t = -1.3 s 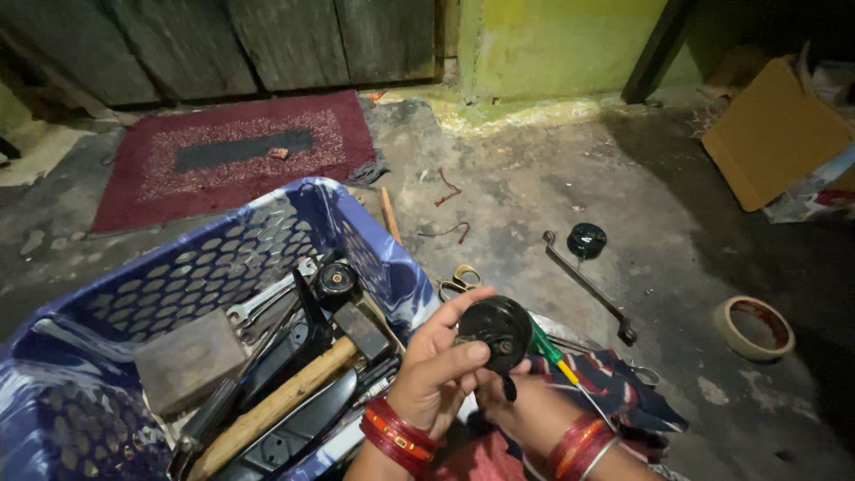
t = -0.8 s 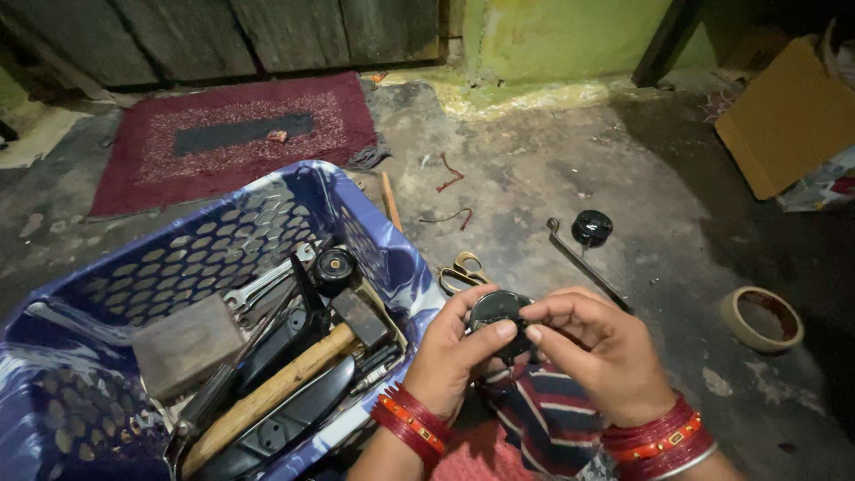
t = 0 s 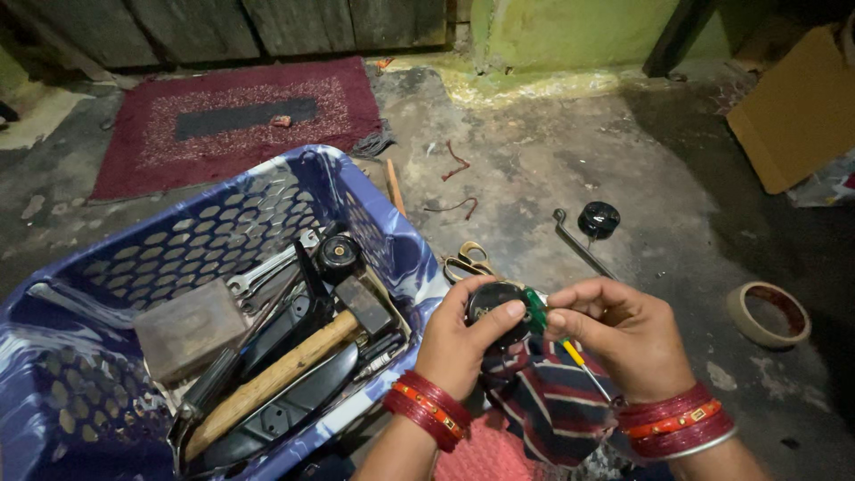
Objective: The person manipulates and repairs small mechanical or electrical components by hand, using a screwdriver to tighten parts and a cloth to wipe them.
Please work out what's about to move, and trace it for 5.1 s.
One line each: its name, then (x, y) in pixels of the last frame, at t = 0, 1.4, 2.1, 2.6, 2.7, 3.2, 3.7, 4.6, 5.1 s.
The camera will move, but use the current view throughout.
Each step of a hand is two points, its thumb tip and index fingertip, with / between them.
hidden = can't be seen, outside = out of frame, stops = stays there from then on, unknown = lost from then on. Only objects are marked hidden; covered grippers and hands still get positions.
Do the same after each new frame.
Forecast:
black bicycle bell: (497, 313) (497, 315) (499, 324) (501, 327) stops
left hand: (514, 307)/(505, 289) (519, 305)/(497, 294) (510, 296)/(502, 302) (511, 295)/(506, 303) (508, 297)/(502, 305) (511, 300)/(502, 307) (508, 299)/(498, 307) (509, 300)/(501, 308) (511, 298)/(510, 310)
right hand: (560, 317)/(555, 299) (536, 327)/(536, 303) (533, 329)/(532, 298) (528, 320)/(528, 308) (541, 319)/(527, 309) (532, 320)/(531, 310) (531, 324)/(532, 312) (535, 325)/(524, 303) (527, 326)/(531, 313)

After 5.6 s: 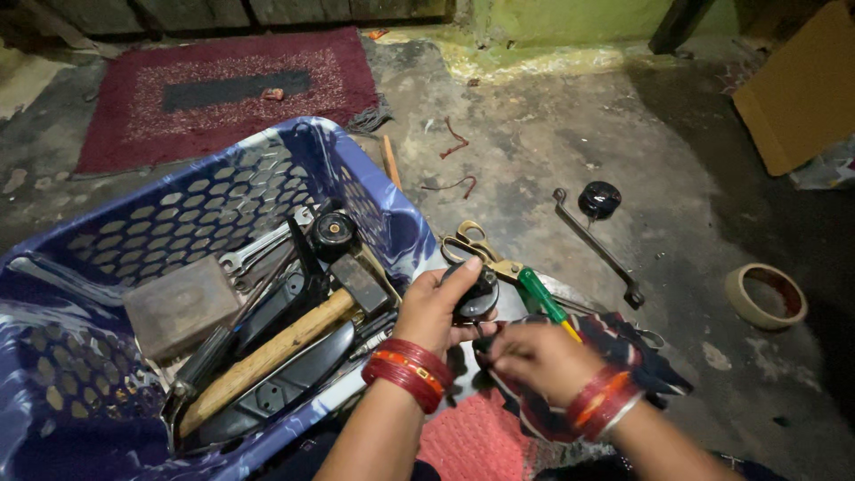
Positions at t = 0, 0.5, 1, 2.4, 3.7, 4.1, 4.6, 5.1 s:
black bicycle bell: (472, 291) (467, 287) (489, 289) (497, 301) stops
left hand: (471, 261)/(473, 278) (467, 271)/(474, 270) (498, 295)/(491, 262) (504, 290)/(521, 278) (503, 283)/(491, 281) stops
right hand: (498, 368)/(494, 361) (461, 414)/(447, 405) (562, 296)/(549, 281) (521, 319)/(522, 284) (522, 303)/(520, 281) (523, 302)/(537, 275) (527, 297)/(531, 269) (524, 306)/(527, 255)

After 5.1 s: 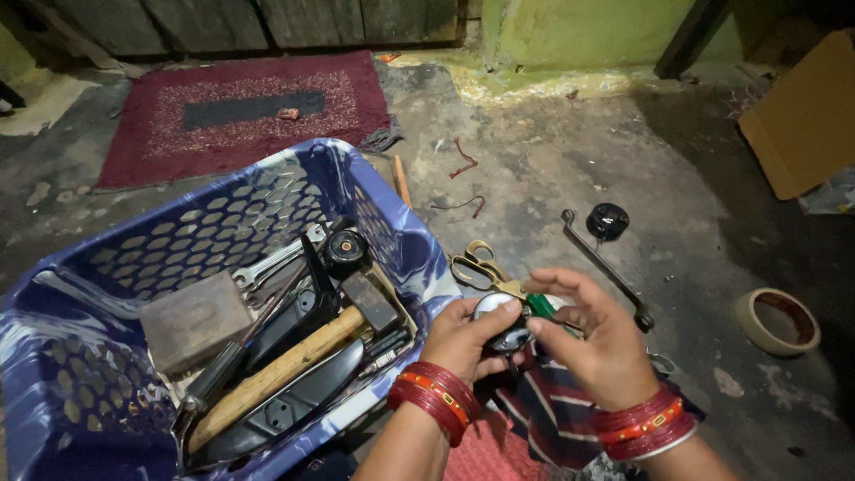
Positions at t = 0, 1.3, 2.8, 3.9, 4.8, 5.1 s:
left hand: (511, 300)/(505, 304) (513, 299)/(509, 306) (514, 299)/(513, 308) (513, 297)/(511, 308) (529, 322)/(500, 300) (537, 327)/(497, 285)
right hand: (534, 329)/(537, 278) (530, 325)/(540, 270) (539, 317)/(538, 275) (531, 316)/(536, 275) (542, 325)/(540, 314) (549, 321)/(549, 310)

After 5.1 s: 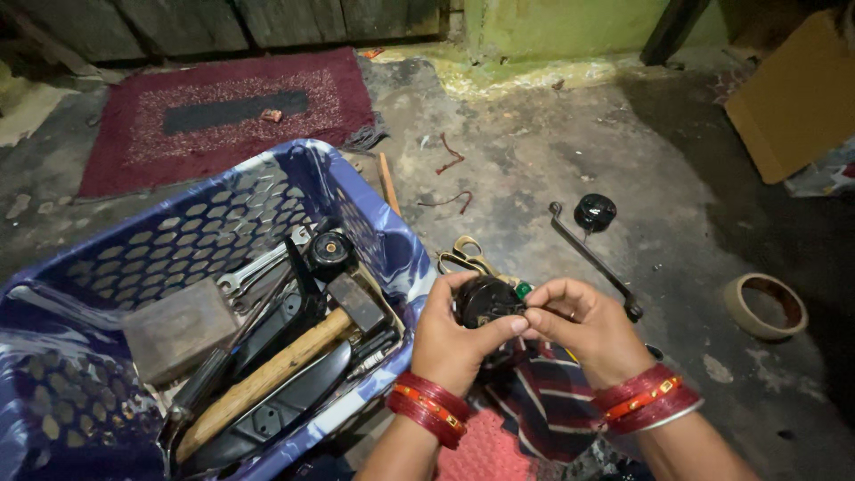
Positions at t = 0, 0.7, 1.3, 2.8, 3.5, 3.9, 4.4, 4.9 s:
black bicycle bell: (488, 307) (517, 284) (514, 286) (491, 283) (497, 302) (496, 316) (500, 340) (514, 317)
left hand: (519, 323)/(478, 281) (544, 330)/(501, 247) (534, 330)/(500, 246) (527, 307)/(483, 261) (515, 302)/(494, 281) (498, 290)/(492, 298) (495, 295)/(522, 330) (518, 353)/(518, 312)
right hand: (533, 315)/(533, 304) (563, 321)/(563, 291) (560, 320)/(557, 293) (543, 304)/(540, 283) (535, 309)/(525, 287) (536, 305)/(522, 291) (536, 310)/(524, 310) (559, 286)/(554, 294)

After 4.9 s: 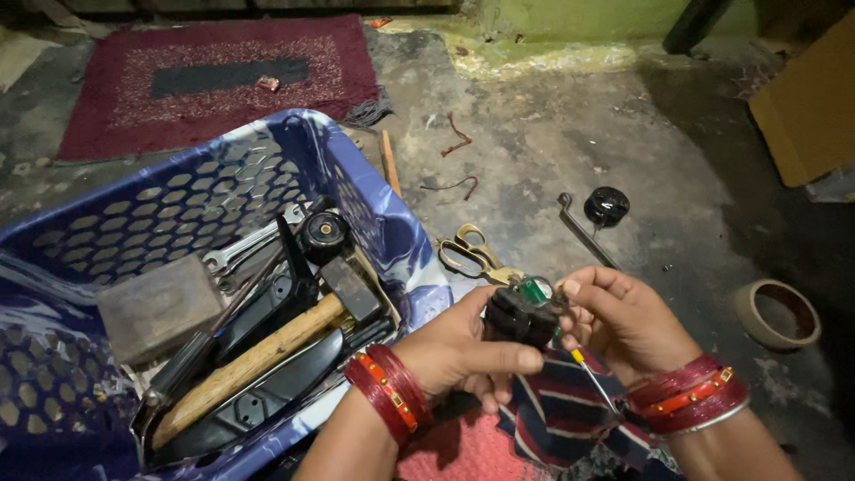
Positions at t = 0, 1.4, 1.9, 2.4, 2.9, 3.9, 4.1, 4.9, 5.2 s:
black bicycle bell: (524, 315) (497, 343) (498, 347) (498, 352) (494, 352) (497, 344) stops
left hand: (530, 357)/(529, 310) (518, 305)/(520, 308) (526, 314)/(502, 315) (508, 297)/(500, 302) (498, 286)/(492, 283) (502, 277)/(501, 280) (505, 279)/(499, 282) (485, 267)/(479, 275) (488, 271)/(483, 279)
right hand: (573, 284)/(566, 292) (552, 333)/(541, 321) (551, 335)/(537, 327) (546, 335)/(535, 329) (544, 339)/(533, 329) (543, 330)/(533, 322) (541, 321)/(535, 330) (541, 334)/(533, 316) (552, 346)/(539, 323)

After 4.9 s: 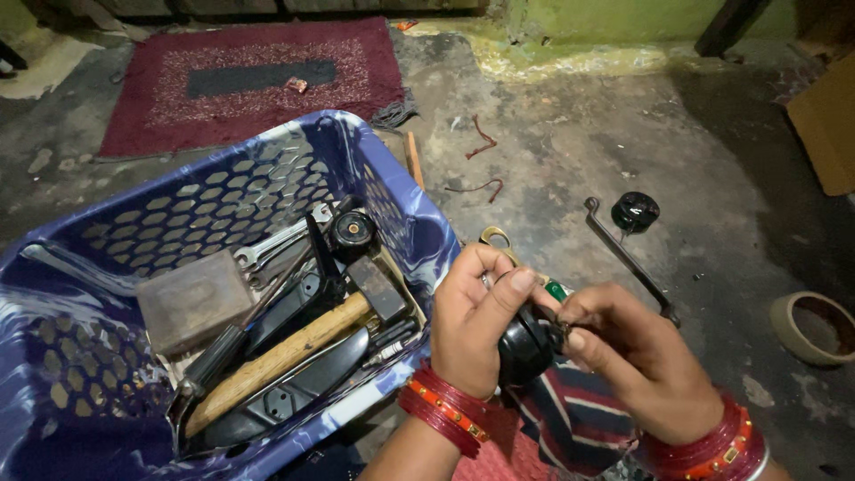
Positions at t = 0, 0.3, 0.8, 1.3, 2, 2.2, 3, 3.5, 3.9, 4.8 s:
black bicycle bell: (528, 347) (532, 349) (528, 345) (526, 348) (521, 341) (515, 335) (477, 327) (467, 326) stops
green-handled screwdriver: (557, 294) (557, 294) (557, 294) (557, 294) (557, 294) (557, 294) (681, 281) (690, 263) (715, 286) (678, 306)
left hand: (523, 270)/(516, 278) (526, 274)/(519, 282) (512, 265)/(525, 278) (512, 266)/(525, 281) (499, 256)/(521, 282) (495, 249)/(516, 278) (447, 248)/(486, 278) (432, 249)/(478, 275) (435, 251)/(482, 279) (440, 247)/(481, 282)
right hand: (575, 340)/(567, 322) (586, 353)/(573, 329) (584, 345)/(577, 322) (581, 357)/(572, 334) (573, 345)/(576, 327) (582, 339)/(574, 303) (648, 271)/(640, 277) (707, 252)/(663, 237) (735, 276)/(721, 251) (686, 312)/(686, 282)

